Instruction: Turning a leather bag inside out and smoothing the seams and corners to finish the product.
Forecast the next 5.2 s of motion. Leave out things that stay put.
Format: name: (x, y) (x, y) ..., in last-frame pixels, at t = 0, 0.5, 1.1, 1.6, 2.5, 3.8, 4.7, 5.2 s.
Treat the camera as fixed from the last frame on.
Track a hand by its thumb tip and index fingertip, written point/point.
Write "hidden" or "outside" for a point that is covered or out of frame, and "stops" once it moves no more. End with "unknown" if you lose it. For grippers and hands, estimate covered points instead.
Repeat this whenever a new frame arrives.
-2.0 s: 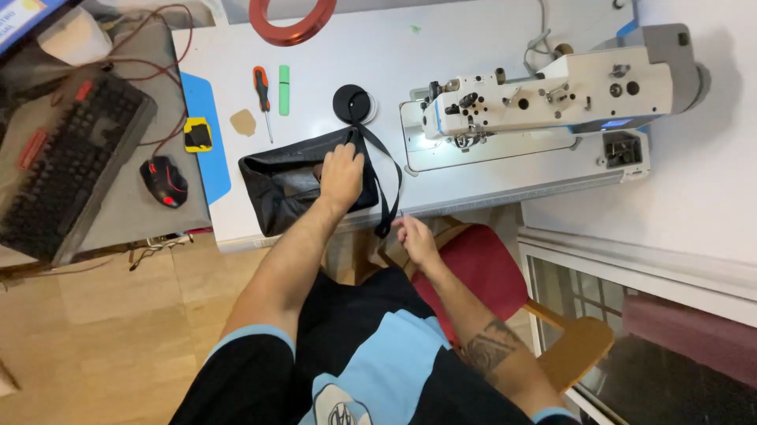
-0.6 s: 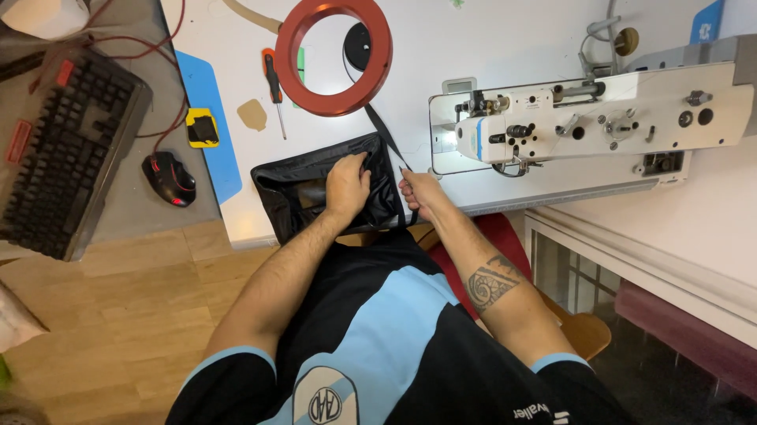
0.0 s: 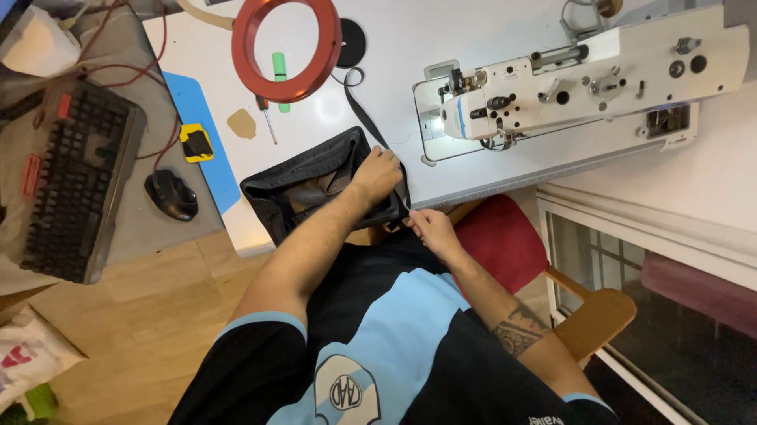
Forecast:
black leather bag with brown strap: (317, 189) (317, 189) (313, 193) (307, 199) (290, 214) (312, 276) (266, 266) (329, 273)
metal thread snips: (408, 216) (398, 191) (390, 189) (401, 221) (378, 216) (345, 249) (350, 255) (362, 228)
short black tape offcut: hidden hidden (421, 158) (431, 184) hidden hidden hidden hidden
left hand: (389, 175)/(391, 175) (384, 172)/(383, 170) (391, 178)/(388, 176) (355, 162)/(358, 146) (333, 194)/(323, 186) (305, 266)/(305, 266) (347, 266)/(341, 263) (332, 258)/(326, 261)
right hand: (412, 213)/(409, 226) (395, 193)/(400, 197) (383, 189)/(387, 192) (403, 219)/(404, 230) (371, 205)/(369, 224) (321, 270)/(340, 256) (322, 273)/(336, 267) (340, 239)/(348, 242)

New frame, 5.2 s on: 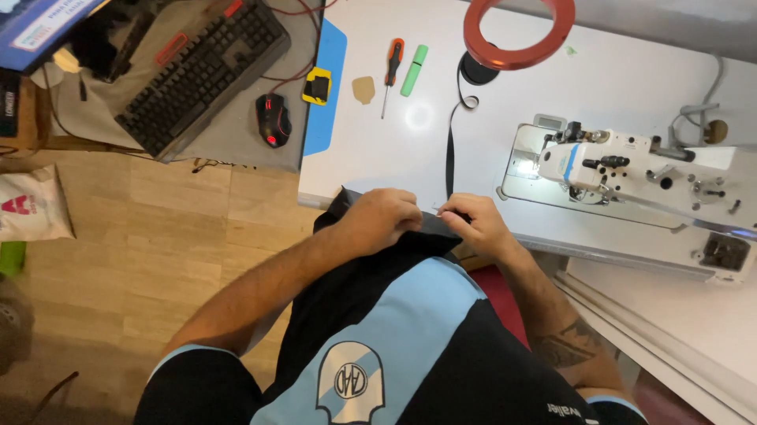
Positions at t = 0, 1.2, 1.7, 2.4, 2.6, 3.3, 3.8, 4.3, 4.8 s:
black leather bag with brown strap: (402, 240) (403, 234) (370, 219) (363, 171) stops
roll of black binding tape: (479, 66) (479, 66) (479, 66) (479, 66) (475, 58) (471, 110) (415, 230) (255, 359) outside
metal thread snips: (450, 214) (443, 225) (490, 207) (490, 169) (490, 169) (490, 169) (490, 169) (490, 169) hidden
left hand: (419, 225)/(413, 225) (410, 207)/(407, 212) (371, 197)/(371, 196) (428, 193)/(419, 190) (391, 244)/(370, 241) (432, 165)/(423, 131) (393, 241)/(399, 221) outside/(179, 415) outside
right hand: (440, 209)/(439, 218) (431, 226)/(446, 227) (481, 211)/(488, 203) (472, 95)/(494, 70) (466, 59)/(483, 23) (464, 134)/(463, 94) (411, 263)/(395, 230) (235, 396)/(231, 367) outside

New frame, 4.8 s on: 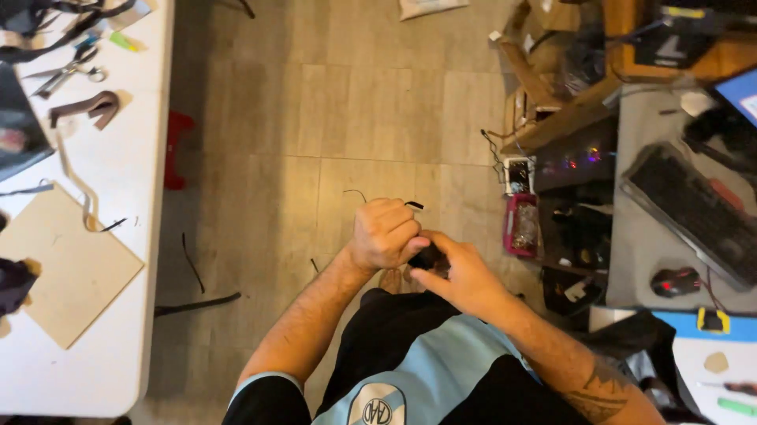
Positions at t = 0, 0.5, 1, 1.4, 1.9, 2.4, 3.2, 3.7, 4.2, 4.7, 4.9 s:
roll of black binding tape: (426, 255) (390, 144) (285, 54) (208, 12) outside outside outside outside outside outside outside
left hand: (431, 244)/(412, 238) (325, 147)/(308, 160) (234, 41)/(235, 27) outside outside outside outside outside outside outside outside
right hand: (412, 273)/(414, 237) (399, 145)/(390, 138) (288, 46)/(288, 47) (196, 4)/(199, 2) outside outside outside outside outside outside outside

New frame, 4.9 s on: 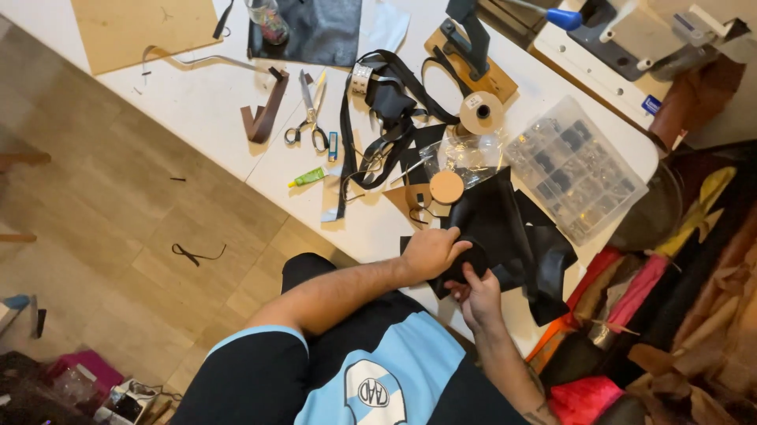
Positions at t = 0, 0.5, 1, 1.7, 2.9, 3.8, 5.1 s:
roll of black binding tape: (465, 264) (507, 230) hidden hidden hidden hidden hidden
left hand: (469, 242)/(452, 241) (401, 285)/(397, 270) outside outside outside outside outside
right hand: (464, 263)/(467, 263) (515, 227)/(519, 239) (403, 218)/(403, 224) (233, 190)/(242, 188) outside outside outside

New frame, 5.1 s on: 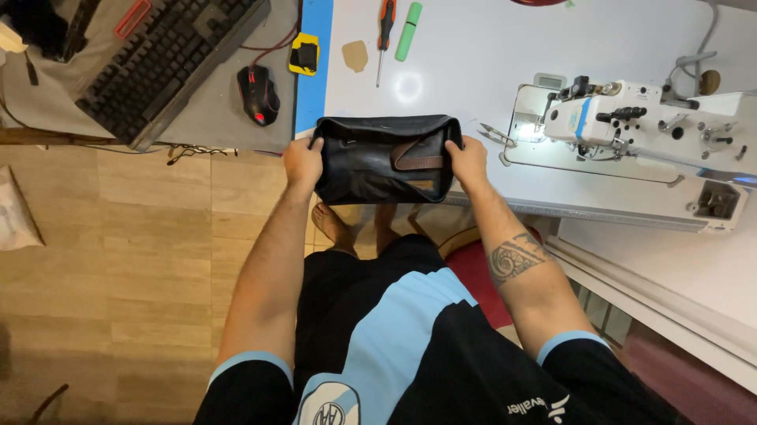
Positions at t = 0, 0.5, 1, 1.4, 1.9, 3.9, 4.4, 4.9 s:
black leather bag with brown strap: (386, 159) (377, 186) (384, 188) (379, 194) (381, 147) hidden hidden hidden
left hand: (322, 138)/(320, 145) (296, 170)/(300, 164) (309, 165)/(314, 163) (295, 175)/(299, 174) (313, 145)/(305, 124) outside outside outside
right hand: (448, 141)/(453, 143) (452, 149)/(452, 149) (448, 157)/(448, 157) (430, 164)/(430, 151) (439, 124)/(440, 126) unknown

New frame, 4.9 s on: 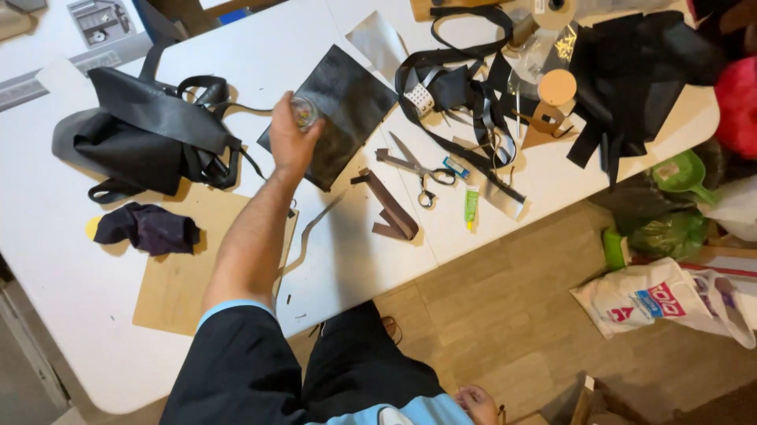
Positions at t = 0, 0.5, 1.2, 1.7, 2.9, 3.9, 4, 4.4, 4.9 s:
clear glass jar: (303, 114) (258, 68) (260, 74) hidden hidden hidden hidden hidden hidden
flat black leather pouch: (335, 116) (335, 116) (313, 135) (522, 277) outside outside outside outside outside
left hand: (319, 118)/(287, 89) (284, 83)/(224, 54) (281, 159)/(272, 148) (514, 371)/(525, 359) outside outside outside outside outside
right hand: (461, 382)/(458, 382) (480, 334)/(479, 333) (449, 401)/(446, 399) outside outside outside outside outside outside

